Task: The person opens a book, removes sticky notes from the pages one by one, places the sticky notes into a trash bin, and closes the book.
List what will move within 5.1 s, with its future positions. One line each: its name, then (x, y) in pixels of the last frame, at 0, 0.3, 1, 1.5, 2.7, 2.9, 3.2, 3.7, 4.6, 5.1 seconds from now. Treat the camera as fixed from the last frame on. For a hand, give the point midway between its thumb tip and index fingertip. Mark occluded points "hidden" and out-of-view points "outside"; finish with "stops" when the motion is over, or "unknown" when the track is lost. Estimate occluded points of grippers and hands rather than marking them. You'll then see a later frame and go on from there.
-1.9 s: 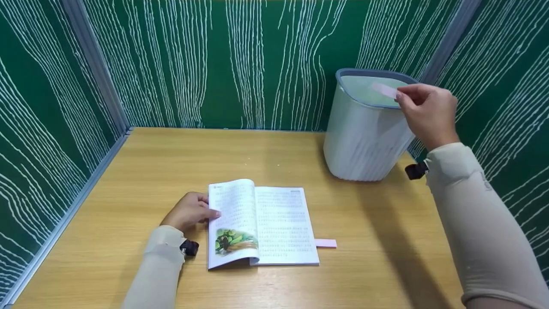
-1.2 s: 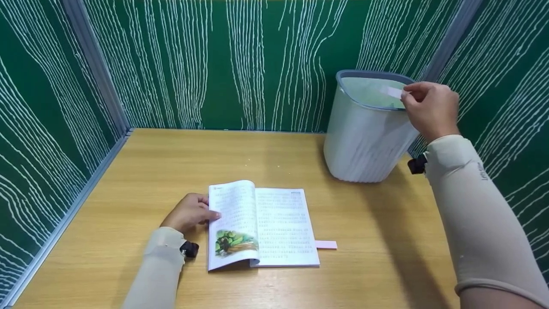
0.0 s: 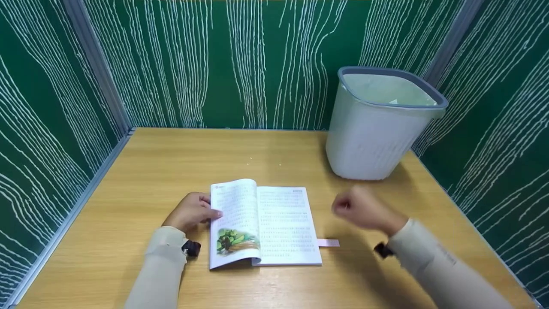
green square sticky note: hidden hidden hidden hidden (280, 231) (280, 231) (280, 228) (282, 220) (285, 214) (289, 211)
right hand: (347, 209) (332, 239) (318, 229) (271, 243) (286, 231) (289, 230) (293, 227) (300, 220) (305, 210) (308, 208)

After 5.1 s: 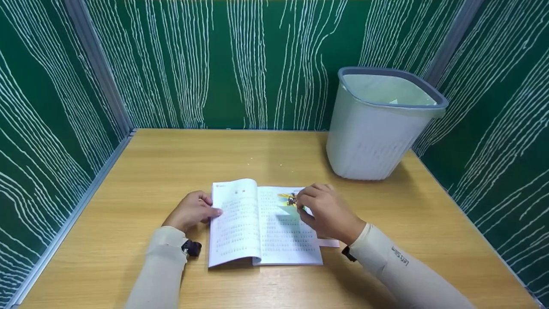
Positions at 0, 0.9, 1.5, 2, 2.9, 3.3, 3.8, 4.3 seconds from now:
green square sticky note: (289, 211) (292, 211) (300, 204) (309, 193) (334, 158) (344, 143) (350, 129) (360, 108)
right hand: (309, 208) (313, 203) (320, 195) (328, 183) (354, 149) (364, 135) (375, 122) (388, 101)

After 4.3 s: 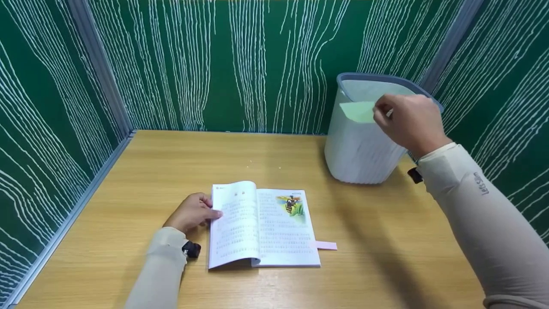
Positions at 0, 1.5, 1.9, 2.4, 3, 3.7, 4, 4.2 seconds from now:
right hand: (386, 107) (418, 99) (415, 104) (365, 165) (331, 216) (325, 235) (325, 239) (326, 243)

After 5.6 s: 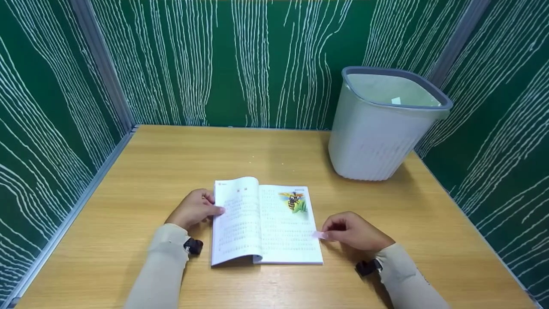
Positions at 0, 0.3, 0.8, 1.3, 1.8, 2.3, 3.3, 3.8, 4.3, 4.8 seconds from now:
pink sticky note strip: (321, 235) (326, 229) (324, 215) (331, 202) (345, 171) (355, 144) (381, 104) (388, 92) hidden hidden
right hand: (334, 234) (334, 226) (335, 214) (344, 198) (360, 166) (374, 143) (402, 104) (408, 91) (410, 88) (410, 92)

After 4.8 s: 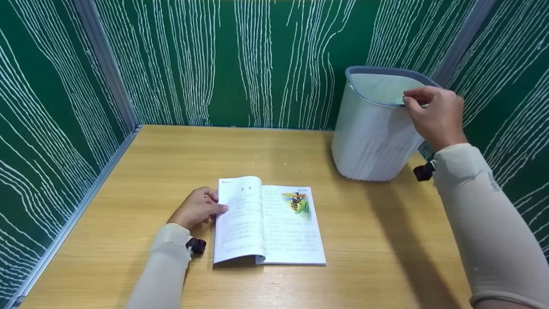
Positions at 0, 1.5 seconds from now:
paperback textbook: (267, 223) (292, 224)
left hand: (234, 203) (326, 199)
right hand: (415, 92) (324, 208)

